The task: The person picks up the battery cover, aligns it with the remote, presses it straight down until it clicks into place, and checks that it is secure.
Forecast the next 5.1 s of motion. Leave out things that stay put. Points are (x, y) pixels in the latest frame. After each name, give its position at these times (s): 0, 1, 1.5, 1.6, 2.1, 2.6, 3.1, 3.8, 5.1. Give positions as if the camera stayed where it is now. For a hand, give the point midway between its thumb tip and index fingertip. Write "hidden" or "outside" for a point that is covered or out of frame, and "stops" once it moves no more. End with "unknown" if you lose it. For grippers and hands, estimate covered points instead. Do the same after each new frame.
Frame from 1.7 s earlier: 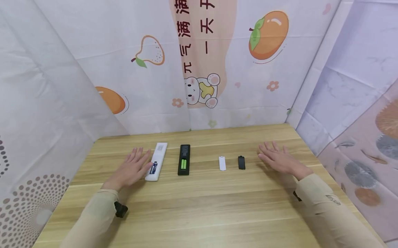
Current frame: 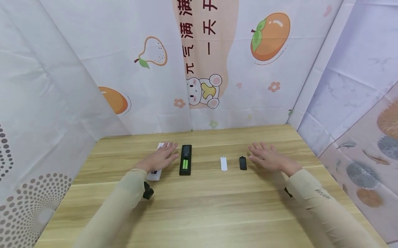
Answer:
black battery cover: (243, 163) (243, 163) (243, 163) (243, 163) (243, 162) (242, 163) (243, 163) (242, 163) (231, 166)
left hand: (175, 150) (185, 148) (185, 149) (185, 149) (185, 149) (186, 149) (186, 151) (187, 151) (190, 147)

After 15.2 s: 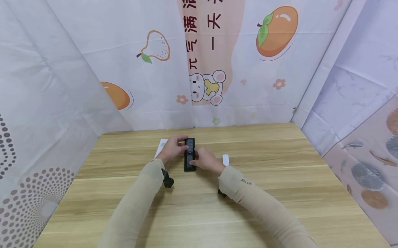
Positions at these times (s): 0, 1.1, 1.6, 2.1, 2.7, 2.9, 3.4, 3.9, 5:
white remote control: (161, 147) (161, 147) (161, 147) (161, 147) (161, 147) (161, 147) (161, 147) (161, 147) (161, 158)
left hand: (187, 143) (187, 145) (187, 147) (187, 147) (187, 147) (187, 147) (182, 144) (158, 148) (158, 149)
right hand: (188, 160) (189, 163) (189, 163) (189, 163) (189, 164) (190, 165) (200, 154) (218, 150) (224, 157)

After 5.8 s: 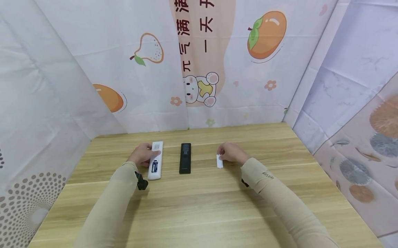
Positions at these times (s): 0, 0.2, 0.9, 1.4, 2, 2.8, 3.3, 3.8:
white battery cover: (220, 161) (220, 161) (218, 162) (218, 161) (216, 163) (206, 163) stops
right hand: (218, 158) (218, 158) (216, 158) (216, 159) (215, 159) (204, 157) (202, 158) (200, 158)

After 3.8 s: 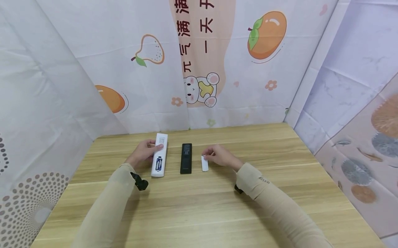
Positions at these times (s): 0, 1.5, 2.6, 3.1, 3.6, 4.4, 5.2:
white battery cover: (205, 163) (162, 163) stops
right hand: (201, 158) (159, 158) (156, 160) (156, 161) (155, 162) (156, 160) (158, 160)

